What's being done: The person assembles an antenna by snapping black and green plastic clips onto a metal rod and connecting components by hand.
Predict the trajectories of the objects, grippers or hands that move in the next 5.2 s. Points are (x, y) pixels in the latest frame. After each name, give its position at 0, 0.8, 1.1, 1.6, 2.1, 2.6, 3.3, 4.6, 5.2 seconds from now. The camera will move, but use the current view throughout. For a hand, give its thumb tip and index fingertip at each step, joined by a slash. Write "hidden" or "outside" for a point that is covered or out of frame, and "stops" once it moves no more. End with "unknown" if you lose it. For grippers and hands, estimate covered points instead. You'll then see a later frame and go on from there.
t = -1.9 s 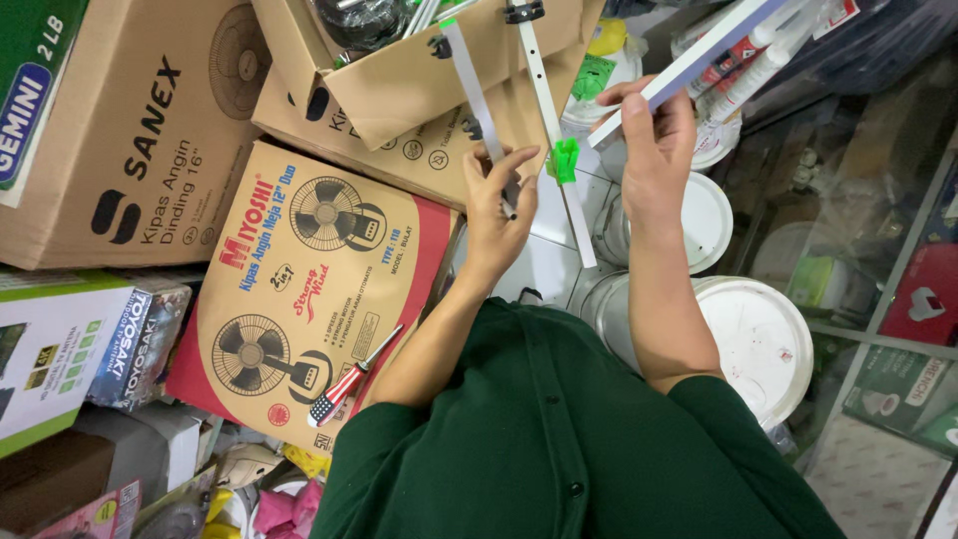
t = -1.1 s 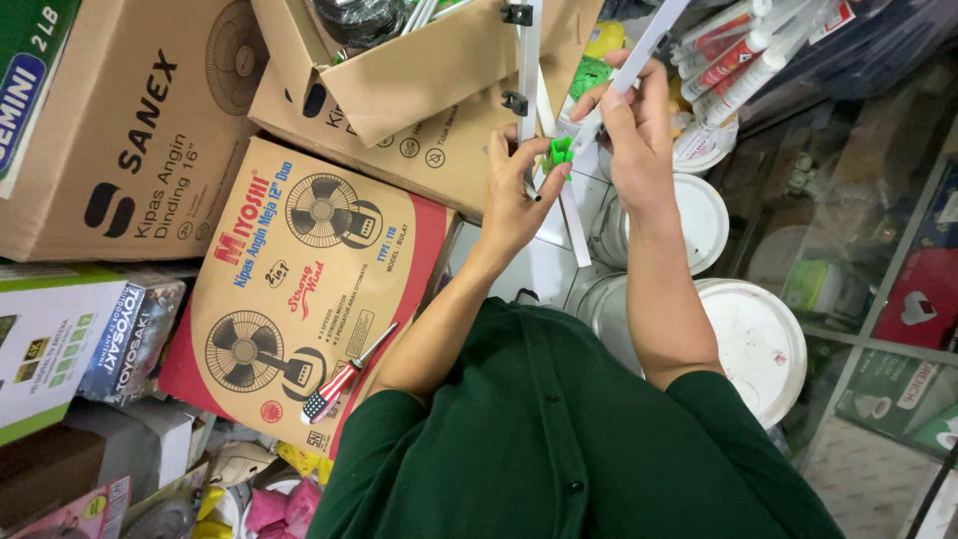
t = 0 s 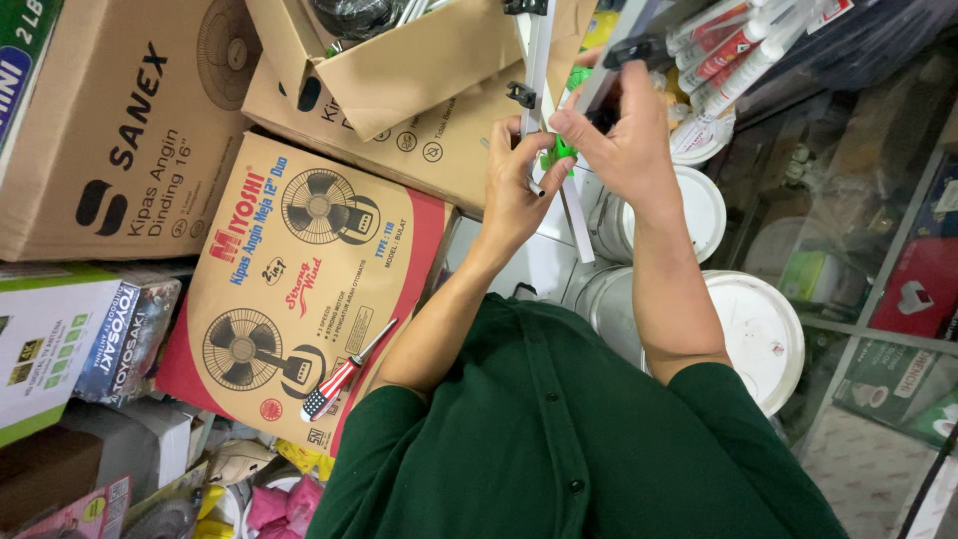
short metal rod with black clips: (623, 39) (601, 33) (601, 33) (620, 33) (649, 46) (658, 52) (659, 54) (648, 50) (663, 46)
right hand: (552, 114)/(584, 68) (571, 77)/(575, 76) (572, 76)/(575, 78) (590, 103)/(581, 79) (605, 108)/(599, 74) (607, 115)/(604, 87) (606, 119)/(601, 84) (609, 119)/(594, 105) (629, 107)/(609, 96)

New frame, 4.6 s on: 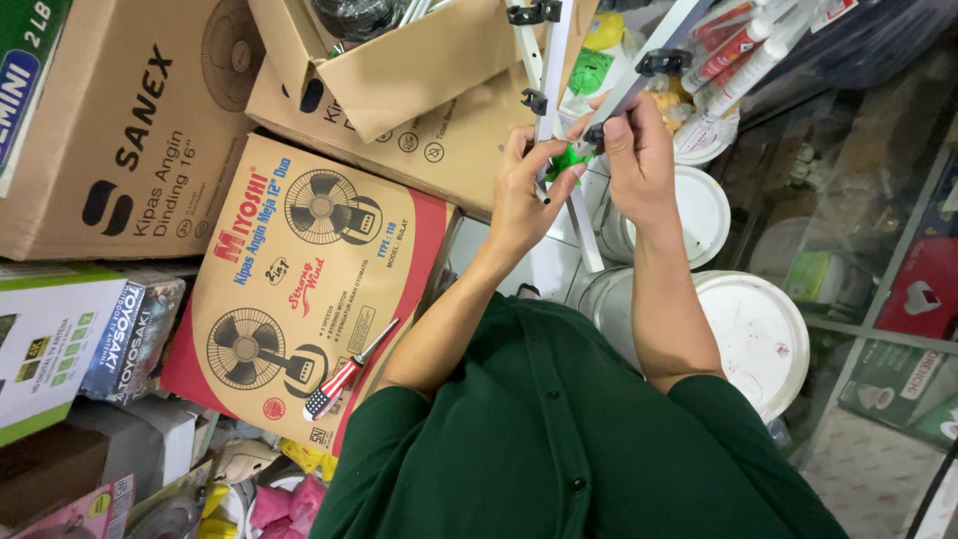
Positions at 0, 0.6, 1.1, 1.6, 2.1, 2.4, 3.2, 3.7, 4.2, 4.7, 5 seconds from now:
short metal rod with black clips: (654, 54) (669, 50) (671, 58) (649, 63) (667, 72) (669, 68) (673, 66) (682, 66) (687, 69) (678, 68) (673, 74)
right hand: (615, 121)/(599, 108) (635, 110)/(614, 99) (635, 119)/(614, 108) (615, 130)/(604, 113) (618, 128)/(599, 122) (622, 127)/(599, 113) (582, 139)/(599, 128) (595, 134)/(598, 130) (599, 135)/(597, 133) (590, 137)/(596, 135) (587, 146)/(595, 147)

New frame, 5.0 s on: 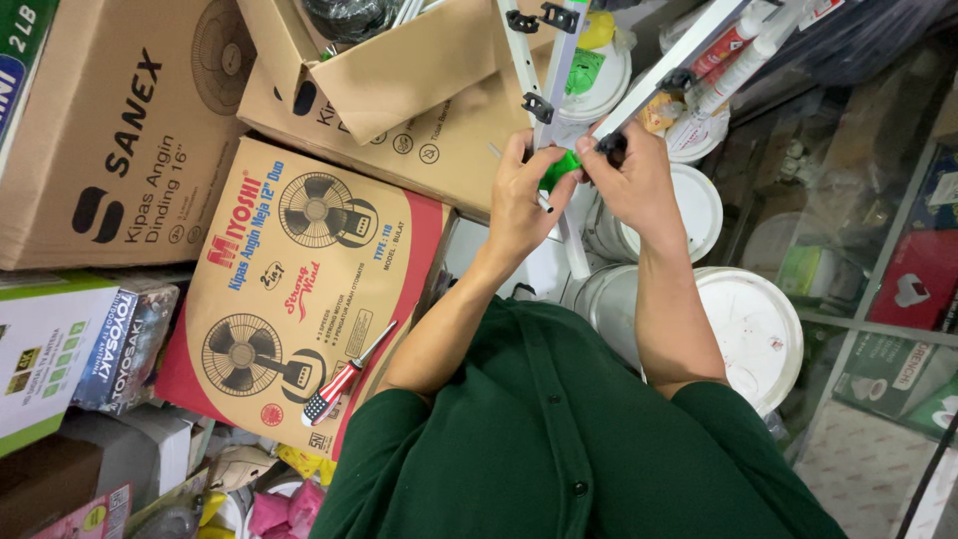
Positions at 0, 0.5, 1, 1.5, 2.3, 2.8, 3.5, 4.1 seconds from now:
short metal rod with black clips: (669, 66) (666, 67) (660, 66) (666, 68) (677, 74) (677, 75) (666, 81) (665, 91)
short metal rod with black clips: (554, 88) (558, 86) (549, 90) (549, 91) (555, 95) (555, 95) (504, 115) (520, 154)
left hand: (576, 176)/(568, 153) (576, 176)/(568, 149) (571, 175)/(569, 151) (571, 174)/(566, 152) (574, 178)/(569, 157) (573, 180)/(568, 157) (524, 194)/(533, 164) (525, 183)/(538, 187)
right hand: (583, 141)/(592, 142) (580, 149)/(586, 140) (612, 128)/(590, 135) (615, 128)/(589, 139) (616, 138)/(588, 147) (616, 138)/(585, 149) (576, 152)/(586, 129) (582, 158)/(577, 136)

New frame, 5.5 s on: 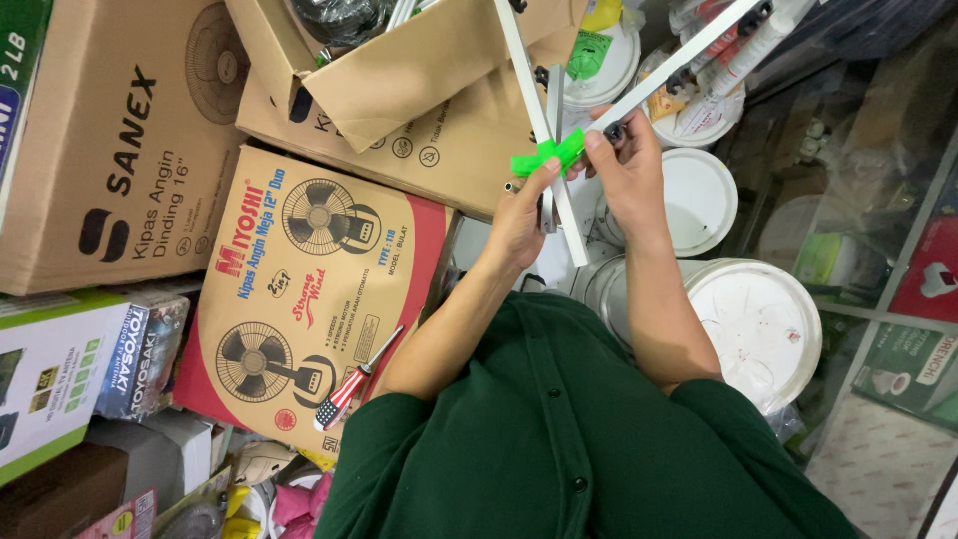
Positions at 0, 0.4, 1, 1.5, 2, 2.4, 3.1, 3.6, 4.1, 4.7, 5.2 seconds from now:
short metal rod with black clips: (677, 61) (672, 65) (679, 65) (670, 66) (666, 67) (666, 69) (667, 74) (658, 93) (658, 99) (658, 98) (659, 109)
short metal rod with black clips: (552, 138) (554, 135) (568, 134) (561, 129) (567, 129) (563, 132) (560, 135) (538, 151) (539, 153) stops
left hand: (550, 164)/(560, 160) (560, 164)/(570, 159) (562, 165)/(579, 179) (544, 162)/(562, 176) (548, 162)/(565, 190) (549, 166)/(563, 190) (550, 171)/(565, 192) (548, 177)/(558, 170) (551, 181)/(562, 177) stops
right hand: (593, 133)/(596, 118) (587, 132)/(599, 112) (589, 136)/(601, 116) (586, 141)/(586, 120) (591, 141)/(588, 134) (582, 146)/(588, 120) (583, 143)/(592, 115) (624, 136)/(605, 121) (611, 125)/(594, 135) (609, 126)/(592, 137) (607, 139)/(593, 135)

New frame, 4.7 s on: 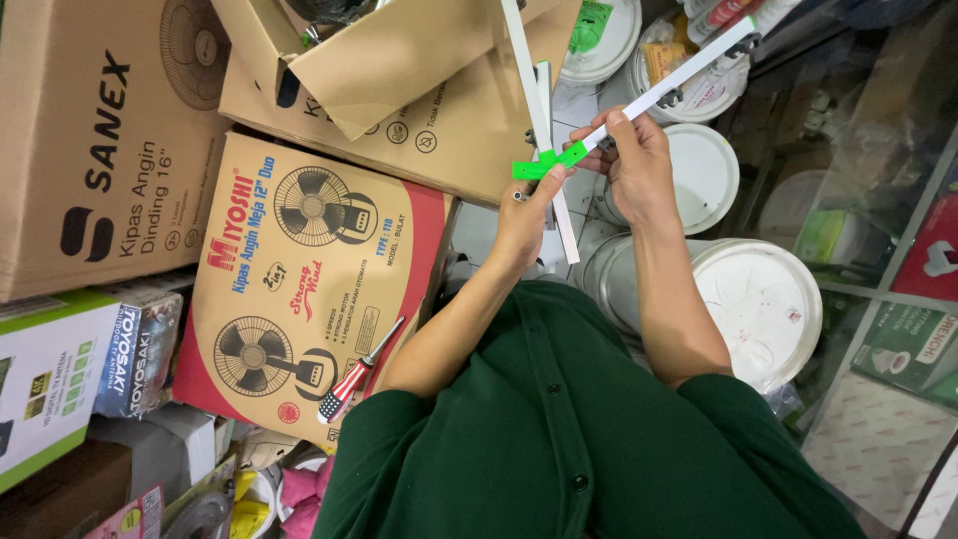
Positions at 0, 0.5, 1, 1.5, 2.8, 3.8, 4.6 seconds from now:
short metal rod with black clips: (669, 84) (669, 94) (661, 97) (656, 98) (659, 103) (668, 104) (654, 100)
left hand: (556, 170)/(568, 163) (557, 176)/(568, 169) (550, 179)/(553, 178) (556, 178)/(561, 176) stops
right hand: (617, 113)/(598, 125) (614, 126)/(599, 121) (620, 124)/(600, 125) (618, 126)/(597, 127) (633, 128)/(600, 123) (590, 159)/(597, 141) (598, 170)/(580, 152)

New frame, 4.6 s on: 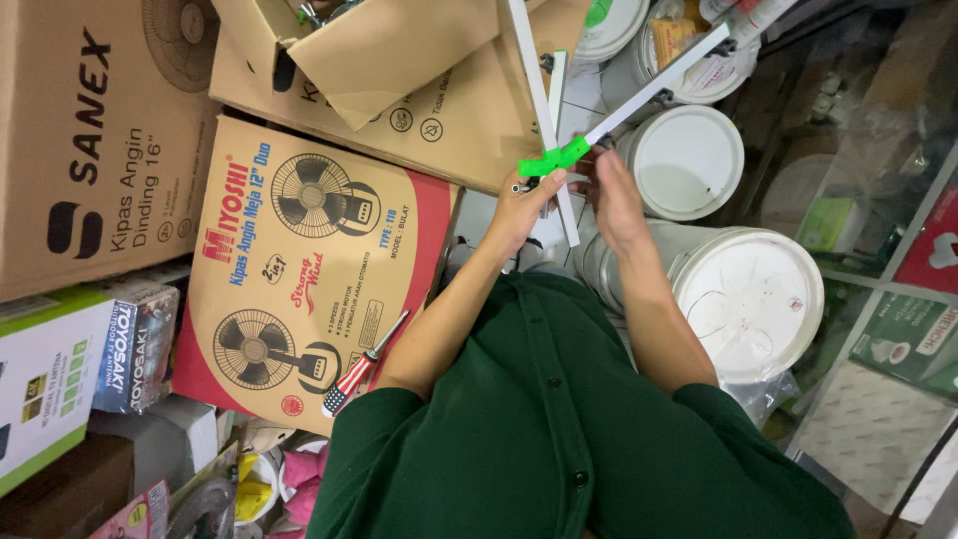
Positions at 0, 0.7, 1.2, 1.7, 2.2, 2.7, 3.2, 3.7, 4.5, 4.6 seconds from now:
short metal rod with black clips: (659, 84) (629, 94) (607, 90) (610, 92) stops
short metal rod with black clips: (552, 130) (531, 143) (462, 167) (456, 153) (427, 161) (382, 129) (400, 127) (395, 148) stops
left hand: (558, 175)/(563, 166) (545, 180)/(550, 173) (477, 211)/(485, 191) (468, 190)/(417, 142) (437, 219)/(430, 191) (405, 182)/(401, 156) (367, 208)/(423, 133) (437, 158)/(428, 137) (448, 164)/(440, 145) (448, 164)/(440, 146)
right hand: (600, 158)/(581, 139) (557, 175)/(548, 162) (559, 164)/(542, 155) (556, 167)/(543, 158) (562, 167)/(553, 158) (560, 166)/(548, 157) stops

